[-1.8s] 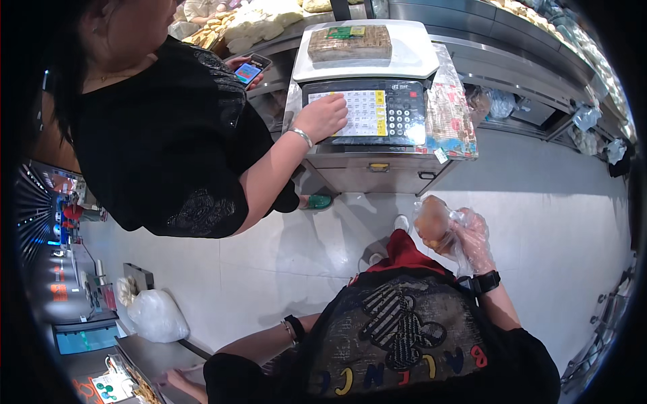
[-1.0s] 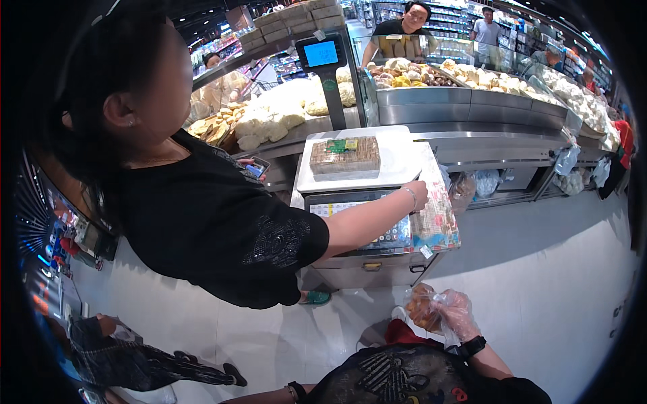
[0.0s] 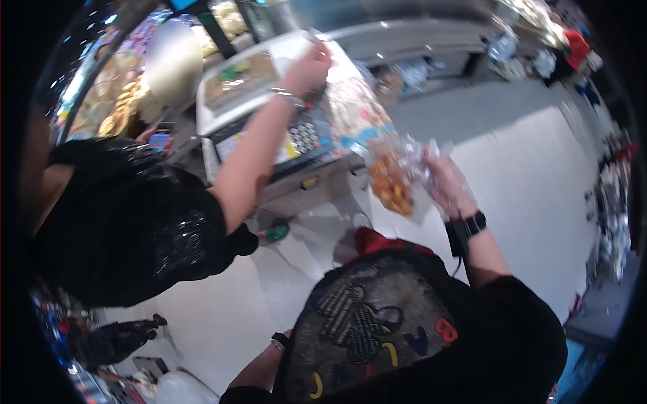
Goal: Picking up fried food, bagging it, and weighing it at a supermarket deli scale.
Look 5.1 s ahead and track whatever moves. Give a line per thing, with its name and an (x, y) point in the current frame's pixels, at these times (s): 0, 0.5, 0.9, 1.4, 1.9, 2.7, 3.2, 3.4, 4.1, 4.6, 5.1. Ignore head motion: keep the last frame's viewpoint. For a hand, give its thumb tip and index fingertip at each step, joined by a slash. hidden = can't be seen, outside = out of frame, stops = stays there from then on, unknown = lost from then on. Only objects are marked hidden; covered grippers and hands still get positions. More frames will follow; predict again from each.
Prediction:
clear plastic bag of fried food: (390, 179) (388, 172) (305, 237) (245, 343) (162, 350) (85, 199) (69, 116) (68, 86) (92, 67) (92, 73) hidden
left hand: (317, 326)/(318, 330) (344, 229)/(339, 205) (316, 253)/(295, 204) (224, 344)/(228, 333) (149, 353)/(148, 339) (122, 310)/(126, 305) (104, 245)/(109, 241) (99, 218)/(104, 214) (104, 224)/(107, 224) (112, 225)/(116, 224) (106, 214)/(111, 213)
right hand: (429, 152)/(419, 151) (415, 137)/(399, 136) (313, 191)/(321, 199) (245, 332)/(233, 319) (151, 338)/(154, 339) (81, 189)/(82, 186) (63, 105)/(65, 107) (65, 83)/(67, 78) (88, 62)/(92, 56) (90, 67)/(94, 56) (62, 94)/(67, 83)

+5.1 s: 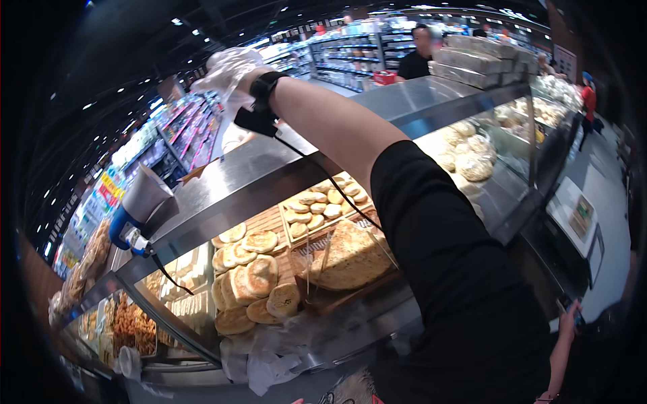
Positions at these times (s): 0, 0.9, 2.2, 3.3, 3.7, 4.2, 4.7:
left hand: outside/(303, 399) outside unknown
right hand: (204, 89)/(221, 74) outside unknown

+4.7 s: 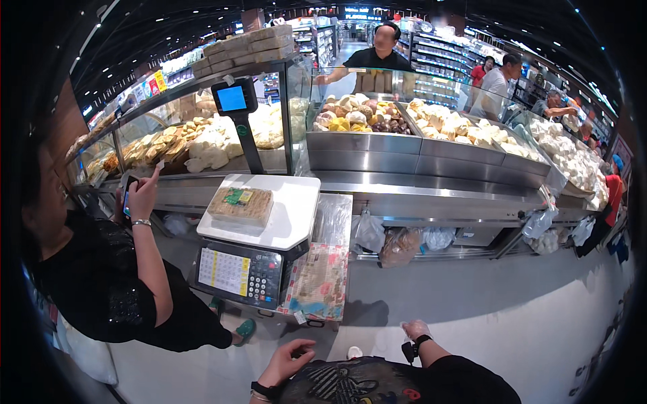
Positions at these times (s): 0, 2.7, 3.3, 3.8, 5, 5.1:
right hand: (402, 326)/(408, 329) (390, 329)/(399, 327) (391, 338)/(401, 337) (394, 341)/(401, 342) (422, 386)/(422, 389) (429, 395)/(430, 398)

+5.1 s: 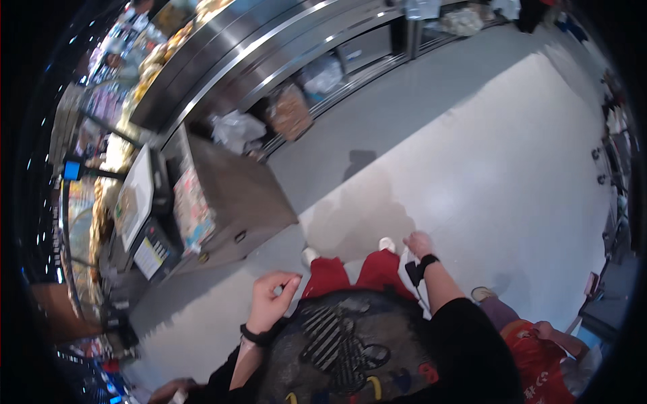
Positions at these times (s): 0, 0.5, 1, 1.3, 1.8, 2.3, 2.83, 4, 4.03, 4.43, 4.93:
left hand: (294, 280)/(296, 279) (368, 261)/(367, 258) (391, 251)/(386, 251) (369, 256)/(367, 253) (308, 283)/(309, 278) (278, 272)/(281, 268) (256, 270)/(258, 266) (214, 310)/(218, 308) (212, 312)/(216, 310) (189, 338)/(194, 337) (164, 319)/(169, 324)
right hand: (403, 241)/(410, 243) (424, 270)/(426, 273) (419, 280)/(421, 282) (432, 263)/(438, 265) (418, 210)/(427, 209) (402, 208)/(408, 205) (394, 195)/(404, 198) (316, 215)/(322, 196) (313, 217)/(318, 199) (295, 249)/(306, 238) (290, 272)/(302, 266)

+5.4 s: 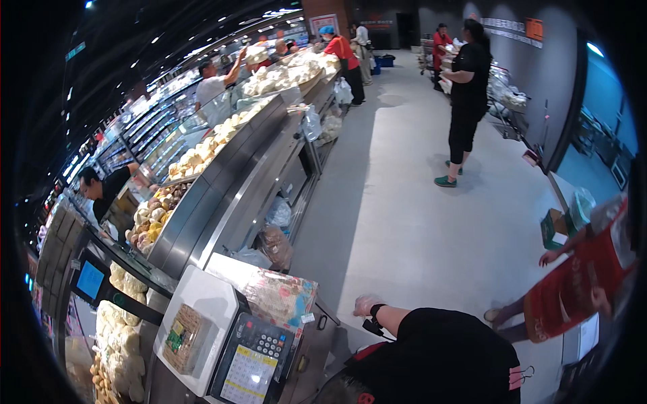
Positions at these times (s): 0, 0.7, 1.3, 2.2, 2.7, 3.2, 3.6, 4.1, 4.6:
left hand: outside outside outside outside/(192, 395) outside outside outside outside outside
right hand: (357, 314)/(360, 309) (393, 356)/(400, 351) (377, 355)/(385, 350) (402, 340)/(405, 338) (371, 354)/(375, 348) outside outside outside outside

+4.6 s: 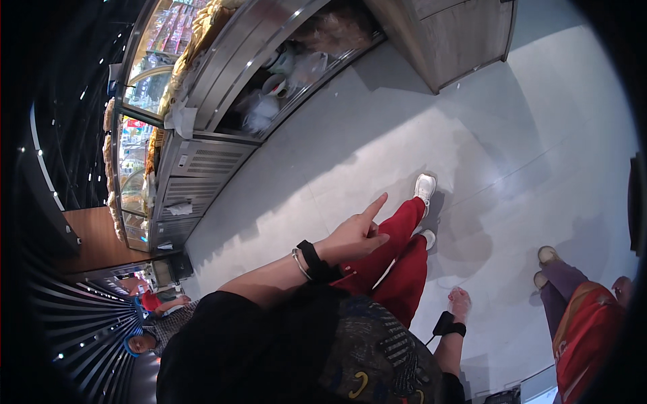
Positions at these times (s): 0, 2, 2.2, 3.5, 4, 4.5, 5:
left hand: (384, 237)/(382, 193) (200, 166)/(194, 153) (221, 194)/(222, 181) (271, 213)/(268, 199) (268, 238)/(267, 222) (263, 259)/(262, 244) (270, 251)/(267, 237)
right hand: (455, 288)/(455, 287) (412, 273)/(414, 276) (421, 297)/(424, 296) (403, 270)/(409, 273) (407, 274)/(411, 270) (402, 278)/(404, 276) (399, 267)/(402, 265)

